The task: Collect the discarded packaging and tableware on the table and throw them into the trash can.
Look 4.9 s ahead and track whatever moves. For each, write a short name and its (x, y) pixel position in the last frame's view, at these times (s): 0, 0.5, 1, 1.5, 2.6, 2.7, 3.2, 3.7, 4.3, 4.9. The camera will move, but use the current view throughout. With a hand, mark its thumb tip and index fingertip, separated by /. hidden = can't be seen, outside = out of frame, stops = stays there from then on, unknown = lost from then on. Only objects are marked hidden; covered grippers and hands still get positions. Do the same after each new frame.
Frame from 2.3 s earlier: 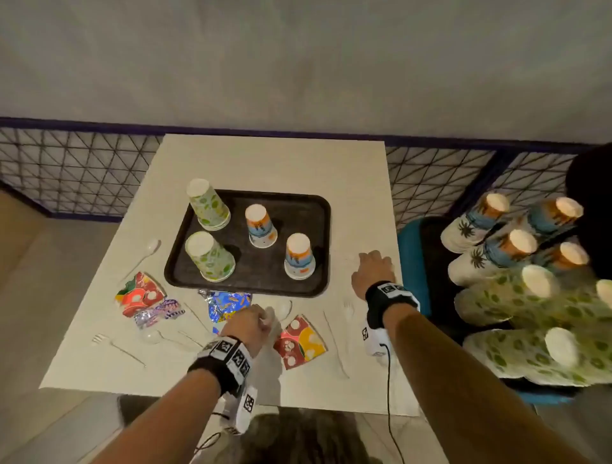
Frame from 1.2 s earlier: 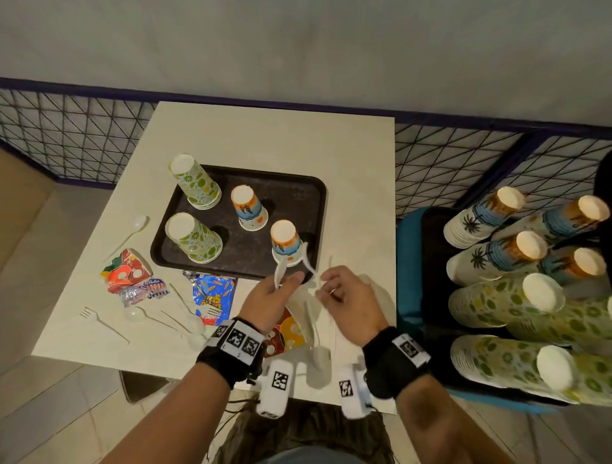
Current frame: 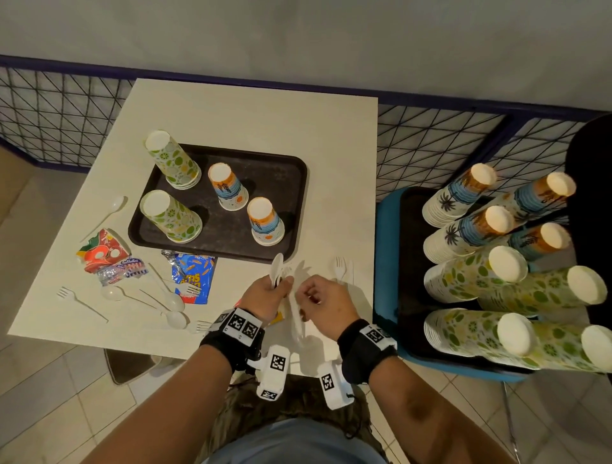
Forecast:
red and yellow flattened paper cup: (277, 315) (277, 315) (277, 315) (277, 315) (277, 315) (277, 315) (277, 315) (234, 316) (113, 324) (60, 352)
bunch of white plastic cutlery: (276, 272) (282, 273) (279, 277) (240, 295) (230, 289) (229, 286) (197, 299) (167, 304) (96, 321) (43, 355)
white plastic knife: (300, 325) (300, 325) (300, 325) (300, 325) (258, 281) (249, 283) hidden hidden hidden hidden
white plastic fork: hidden hidden hidden (346, 301) (276, 276) (257, 277) hidden hidden hidden hidden
left hand: (290, 277)/(279, 297) (297, 276)/(290, 291) (292, 279)/(288, 302) (250, 290)/(243, 319) (253, 290)/(249, 298) (254, 290)/(250, 300) (216, 296)/(214, 310) (191, 298)/(188, 318) (129, 324)/(127, 341) (77, 349)/(79, 359)
right hand: (299, 297)/(300, 297) (333, 287)/(337, 287) (312, 304)/(304, 304) (369, 288)/(354, 282) (272, 301)/(275, 300) (250, 302)/(253, 305) (225, 313)/(232, 330) (256, 309)/(261, 306) (175, 279)/(179, 262) (137, 326)/(153, 285)

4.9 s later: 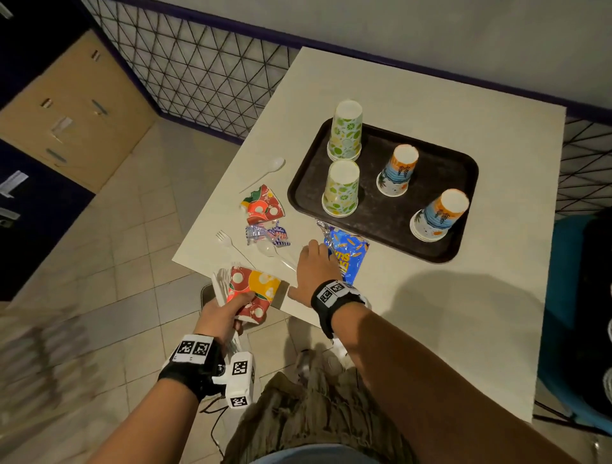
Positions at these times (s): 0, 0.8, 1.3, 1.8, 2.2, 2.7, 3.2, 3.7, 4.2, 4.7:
red and yellow flattened paper cup: (252, 293) (260, 287) (301, 276) (301, 284) (277, 286) (251, 291) (255, 289) (262, 296) (275, 306) (261, 328)
blue snack wrapper: (346, 252) (346, 252) (346, 252) (367, 257) (349, 253) (313, 245) (307, 257) (367, 284) (343, 307) (356, 302)
bunch of white plastic cutlery: (222, 290) (232, 284) (269, 271) (268, 276) (247, 281) (223, 289) (228, 285) (233, 290) (243, 301) (226, 332)
white plastic spoon: (274, 254) (274, 254) (274, 254) (274, 254) (274, 254) (274, 254) (299, 239) (364, 263) (341, 282) (349, 281)
white plastic knife: (313, 248) (315, 250) (372, 248) (381, 251) (368, 240) (367, 243) (366, 246) (364, 249) (339, 274) hidden
left hand: (249, 293)/(247, 303) (259, 287)/(258, 297) (298, 275)/(295, 288) (299, 281)/(293, 295) (277, 284)/(274, 298) (252, 290)/(251, 301) (254, 289)/(253, 297) (262, 295)/(258, 301) (273, 301)/(269, 307) (258, 324)/(256, 334)
right hand: (290, 287)/(308, 251) (335, 260)/(335, 246) (362, 257)/(379, 259) (356, 270)/(382, 268) (369, 259)/(373, 247) (306, 266)/(338, 236) (318, 258)/(327, 248) (367, 288)/(368, 268) (362, 300)/(358, 288) (372, 287)/(367, 280)

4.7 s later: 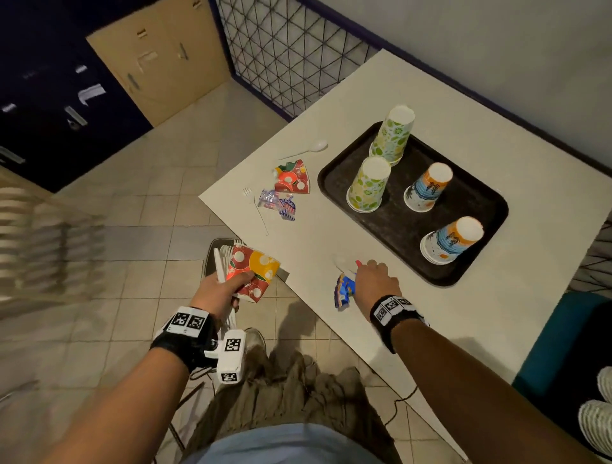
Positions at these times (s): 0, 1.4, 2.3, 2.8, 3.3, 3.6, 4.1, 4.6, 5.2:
red and yellow flattened paper cup: (252, 272) (213, 260) hidden hidden hidden hidden hidden hidden hidden
blue snack wrapper: (344, 291) (228, 256) (230, 263) stops
clear purple-striped wrapper: (277, 204) (277, 204) (277, 204) (277, 204) (277, 204) (277, 204) (275, 207) (269, 196) (249, 182)
white plastic fork: (255, 208) (255, 208) (255, 208) (255, 208) (255, 208) (255, 208) (250, 197) (247, 187) hidden
bunch of white plastic cutlery: (222, 267) (199, 260) hidden hidden hidden hidden hidden hidden hidden
left hand: (251, 271)/(246, 281) (211, 261)/(198, 265) (222, 256)/(216, 255) (199, 257)/(201, 261) (168, 226)/(170, 222) (226, 214)/(219, 209) (257, 218)/(247, 217) (247, 198)/(250, 199) (254, 170)/(255, 188)
right hand: (364, 283)/(362, 276) (229, 264)/(232, 268) (222, 257)/(231, 260) (214, 258)/(218, 261) (197, 254)/(193, 252) (255, 204)/(251, 204) (278, 217)/(279, 198) (274, 204)/(277, 193) (289, 176)/(303, 163)

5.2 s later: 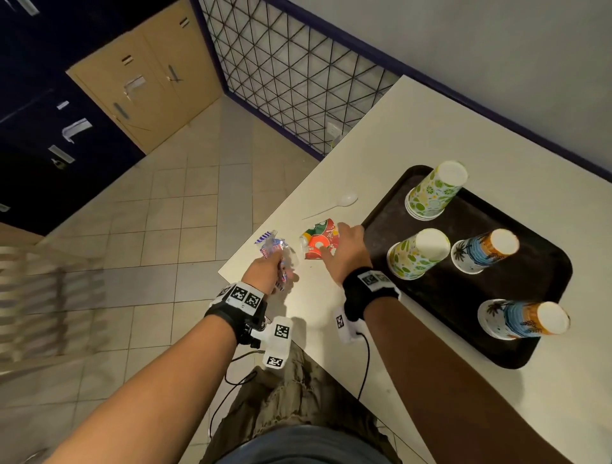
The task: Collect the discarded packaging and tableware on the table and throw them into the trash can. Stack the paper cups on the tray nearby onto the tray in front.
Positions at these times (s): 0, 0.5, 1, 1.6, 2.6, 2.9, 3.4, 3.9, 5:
red and green flattened paper cup: (319, 239) (315, 252) (297, 251) (269, 252) (195, 319) (226, 315) (243, 304) hidden hidden
clear purple-striped wrapper: (275, 255) (271, 254) (272, 233) (240, 239) (172, 314) (209, 312) hidden hidden hidden
white plastic spoon: (334, 206) (334, 206) (334, 206) hidden (213, 315) (241, 314) hidden hidden hidden
left hand: (285, 248)/(288, 270) (266, 253)/(274, 260) (297, 252)/(293, 255) (269, 258)/(267, 258) (194, 323)/(196, 328) (218, 313)/(223, 320) (232, 299)/(230, 307) (193, 306)/(189, 304) outside
right hand: (323, 247)/(336, 228) (333, 245)/(334, 248) (307, 230)/(303, 218) (327, 233)/(328, 214) (196, 318)/(204, 318) (228, 317)/(234, 316) (250, 305)/(252, 305) (208, 317)/(211, 314) outside

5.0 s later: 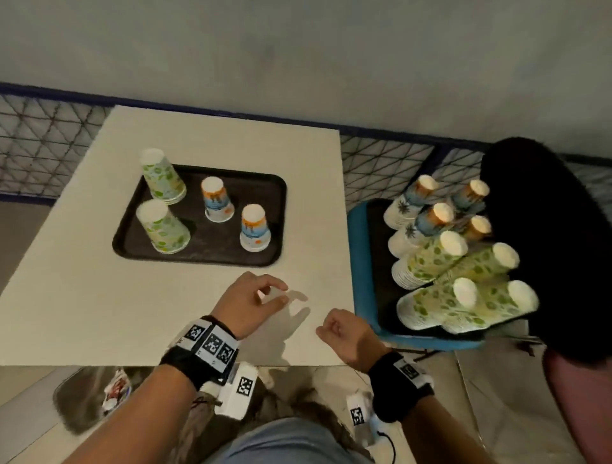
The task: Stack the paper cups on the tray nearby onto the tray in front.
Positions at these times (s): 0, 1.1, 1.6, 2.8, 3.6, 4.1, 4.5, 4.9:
stack of green leaf-print paper cups: (437, 304) (433, 296) (425, 291) (179, 133) (150, 133) (150, 156) (152, 161) (152, 161)
left hand: (288, 301)/(288, 293) (451, 307)/(441, 274) (439, 308)/(427, 267) (189, 151)/(163, 106) (143, 142)/(131, 112) (146, 166)/(118, 124) (165, 144)/(144, 99) (379, 287)/(381, 268)
right hand: (319, 329)/(332, 337) (414, 329)/(432, 316) (410, 321)/(422, 311) (190, 196)/(208, 164) (143, 169)/(164, 151) (162, 161)/(168, 143) (236, 165)/(238, 144) (458, 292)/(463, 279)

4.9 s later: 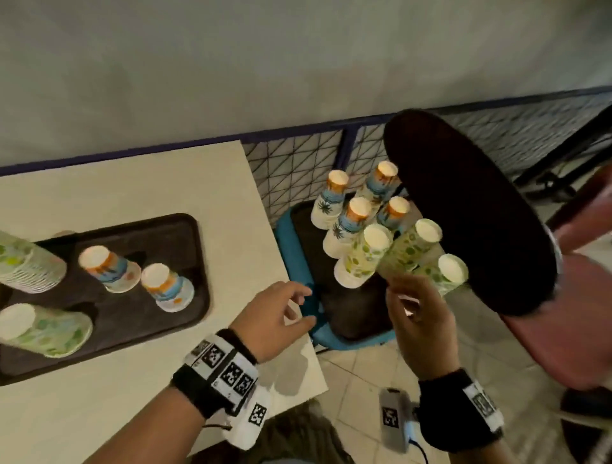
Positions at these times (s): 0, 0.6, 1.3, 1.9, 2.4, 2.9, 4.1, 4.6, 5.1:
stack of green leaf-print paper cups: (442, 275) (421, 286) (405, 292) (285, 233) (66, 251) (79, 292) (57, 309) stops
stack of green leaf-print paper cups: (362, 255) (362, 255) (362, 255) (362, 255) (362, 255) (362, 255) (362, 255) (362, 255) (373, 262)
left hand: (314, 319)/(311, 295) (385, 316)/(369, 295) (384, 313)/(378, 305) (219, 287)/(207, 262) outside (33, 353)/(24, 328) (222, 338)/(229, 321) (343, 281)/(327, 265) (357, 280)/(341, 278)
right hand: (391, 298)/(391, 284) (419, 283)/(442, 262) (410, 297)/(428, 278) (270, 256)/(289, 226) outside outside (303, 266)/(306, 253) (364, 253)/(390, 227) (374, 263)/(393, 239)

